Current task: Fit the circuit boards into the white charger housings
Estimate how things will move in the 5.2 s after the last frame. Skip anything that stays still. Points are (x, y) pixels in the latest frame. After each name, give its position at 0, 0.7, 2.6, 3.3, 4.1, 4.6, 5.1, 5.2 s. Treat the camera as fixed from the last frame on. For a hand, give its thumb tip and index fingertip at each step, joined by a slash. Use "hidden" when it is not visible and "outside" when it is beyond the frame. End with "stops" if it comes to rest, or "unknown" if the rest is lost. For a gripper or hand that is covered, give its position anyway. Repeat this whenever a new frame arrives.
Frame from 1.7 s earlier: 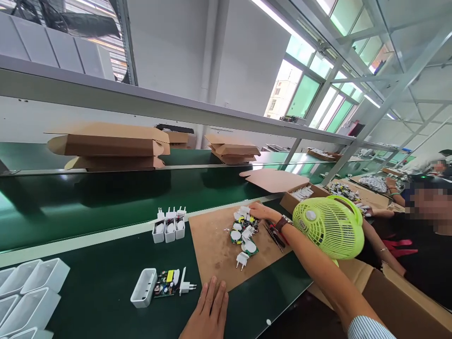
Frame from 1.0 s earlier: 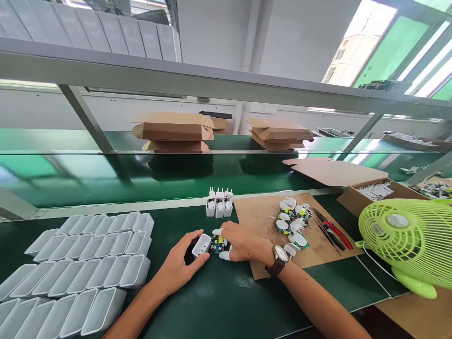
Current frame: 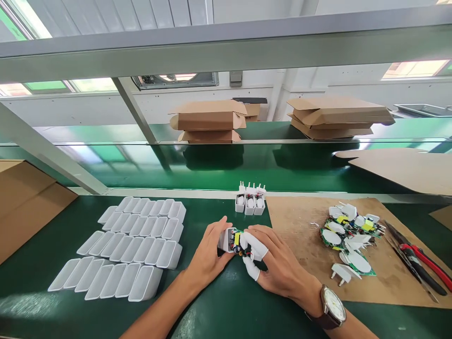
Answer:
white charger housing: (226, 240) (228, 242) (242, 246) (240, 243) (236, 244) (240, 246) (236, 243) (234, 245)
circuit board with plug cap: (244, 244) (242, 243) (235, 241) (234, 241) (232, 242) (234, 243) (236, 228) (235, 235)
left hand: (231, 245)/(228, 219) (233, 248)/(231, 222) (243, 261)/(222, 214) (235, 251)/(234, 233) (237, 253)/(233, 234) (242, 258)/(234, 231) (246, 265)/(231, 226) (243, 262)/(225, 225)
right hand: (254, 251)/(242, 235) (252, 252)/(242, 235) (256, 251)/(245, 253) (251, 250)/(239, 243) (251, 251)/(239, 246) (254, 257)/(242, 245) (247, 242)/(237, 237) (244, 242)/(234, 238)

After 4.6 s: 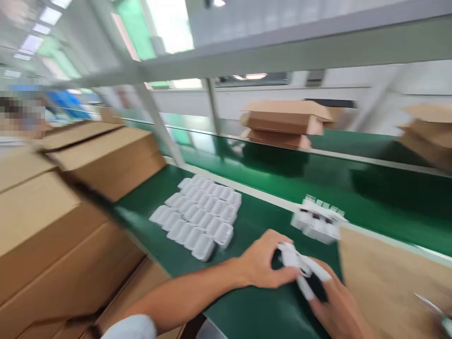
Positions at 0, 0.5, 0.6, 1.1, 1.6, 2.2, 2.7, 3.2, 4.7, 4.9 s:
white charger housing: (295, 261) (293, 256) (291, 257) (295, 257) (276, 212) (290, 213) stops
circuit board with plug cap: (290, 255) (297, 241) (296, 247) (303, 249) (276, 204) (292, 205) stops
white charger housing: (223, 234) (223, 234) (223, 234) (223, 234) (223, 234) (223, 234) (284, 253) (279, 256) (277, 243) (279, 249)
circuit board with plug cap: hidden hidden hidden hidden outside outside outside outside (325, 259) (331, 257)
left hand: (299, 275)/(292, 242) (302, 285)/(293, 237) (298, 279)/(288, 232) (295, 269)/(292, 234) (281, 220)/(273, 199) (241, 223)/(234, 216) (286, 262)/(283, 257) (281, 266)/(282, 260) (282, 261)/(283, 224) (280, 259)/(284, 226)
right hand: (307, 281)/(297, 261) (308, 262)/(291, 250) (306, 260)/(288, 249) (306, 257)/(289, 246) (327, 248)/(332, 230) (326, 256)/(335, 230) (415, 296)/(407, 264) outside (328, 272)/(318, 243) (332, 270)/(332, 243)

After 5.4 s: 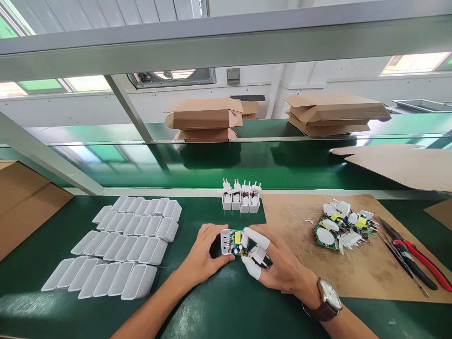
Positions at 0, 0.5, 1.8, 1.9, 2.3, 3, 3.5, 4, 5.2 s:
white charger housing: (227, 242) (223, 243) (225, 243) (225, 244) (225, 243) (231, 250) (225, 247) (223, 248) (221, 239)
circuit board with plug cap: (242, 244) (238, 244) (237, 243) (237, 243) (238, 244) (228, 257) (242, 248) (247, 240) (237, 242)
left hand: (230, 253)/(228, 227) (224, 246)/(229, 225) (229, 248)/(232, 226) (229, 249)/(232, 225) (231, 249)/(233, 225) (233, 267)/(231, 229) (226, 254)/(229, 227) (224, 252)/(230, 231) (221, 247)/(223, 224)
right hand: (251, 249)/(245, 230) (252, 253)/(238, 238) (252, 251)/(237, 235) (252, 251)/(237, 236) (252, 253)/(235, 240) (236, 261)/(229, 238) (247, 253)/(243, 258) (259, 249)/(242, 232) (253, 249)/(241, 233)

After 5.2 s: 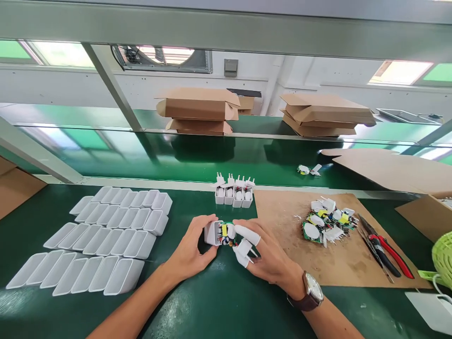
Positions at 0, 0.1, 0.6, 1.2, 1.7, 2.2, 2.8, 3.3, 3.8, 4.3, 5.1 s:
white charger housing: (213, 233) (213, 233) (213, 234) (213, 234) (213, 234) (214, 235) (216, 236) (220, 242) (228, 238) (227, 237) (235, 240)
circuit board with plug cap: (231, 235) (230, 234) (228, 237) (228, 236) (228, 235) (228, 235) (229, 237) (220, 249) (220, 234) (222, 236) (230, 239)
circuit board with yellow transformer and plug: hidden hidden hidden (308, 171) (308, 171) (308, 171) (308, 171) (308, 171) (308, 171) (308, 171) (230, 153)
left hand: (212, 241)/(216, 217) (212, 240)/(215, 216) (211, 242)/(214, 216) (211, 242)/(215, 217) (213, 242)/(216, 217) (215, 242)/(217, 217) (216, 243)/(218, 219) (218, 250)/(220, 220) (216, 244)/(210, 211) (218, 241)/(209, 212) (223, 249)/(223, 220)
right hand: (245, 243)/(234, 226) (244, 243)/(233, 229) (244, 246)/(231, 231) (244, 246)/(232, 230) (243, 245)/(231, 227) (244, 246)/(232, 226) (246, 247)/(230, 228) (232, 255)/(226, 234) (237, 244)/(224, 239) (235, 238)/(229, 225) (240, 163)/(241, 160)

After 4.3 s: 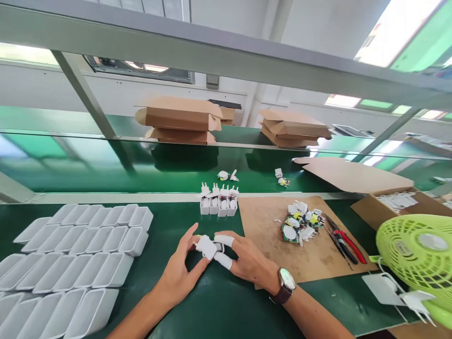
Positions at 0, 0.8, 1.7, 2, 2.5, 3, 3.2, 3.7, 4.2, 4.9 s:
white charger housing: (214, 249) (216, 249) (214, 250) (213, 252) (211, 243) (209, 245) (210, 245) (209, 253) (210, 258) (192, 207)
circuit board with plug cap: (208, 248) (217, 250) (209, 246) (208, 245) (204, 241) (202, 245) (203, 245) (214, 235) (209, 241) (191, 197)
circuit board with white pad and plug: (227, 175) (227, 175) (271, 215) (275, 215) stops
circuit board with yellow transformer and plug: (282, 179) (215, 164) hidden hidden hidden hidden hidden hidden hidden hidden
left hand: (205, 254)/(194, 224) (209, 262)/(209, 231) (204, 255)/(196, 226) (198, 249)/(194, 224) (200, 251)/(203, 241) (200, 251)/(199, 249) (201, 250)/(198, 249) (213, 265)/(203, 234) (213, 264)/(205, 238) (195, 213)/(185, 199)
right hand: (222, 249)/(215, 236) (225, 172)/(225, 169) (271, 227)/(265, 221) (220, 261)/(210, 253) (217, 254)/(209, 246) (218, 256)/(212, 248) (218, 255)/(212, 242) (216, 246)/(206, 244) (216, 249)/(203, 255) (233, 214)/(235, 203)

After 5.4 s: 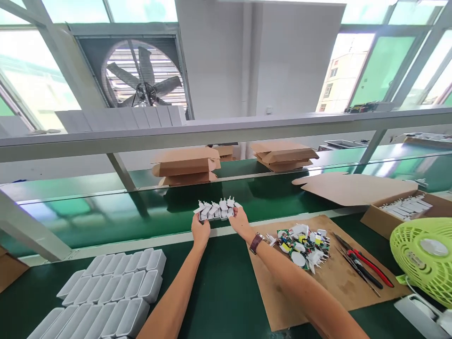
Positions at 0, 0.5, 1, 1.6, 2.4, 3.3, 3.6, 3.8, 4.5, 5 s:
white charger housing: (211, 214) (200, 217) (177, 224) stops
white charger housing: (203, 216) (193, 219) (172, 225) stops
row of white chargers: (224, 211) (212, 215) (189, 223) stops
white charger with loose plug cap: (420, 315) (420, 315) (431, 318) (263, 285) (232, 308) (234, 308) (231, 310) (234, 305) (245, 303) (239, 307)
right hand: (225, 212)/(227, 207) (259, 242)/(260, 224) outside (278, 301)/(283, 285) (244, 328)/(246, 310) (248, 329)/(249, 309) (250, 338)/(246, 317) (256, 334)/(247, 320) (262, 301)/(256, 302) (271, 309)/(262, 304)

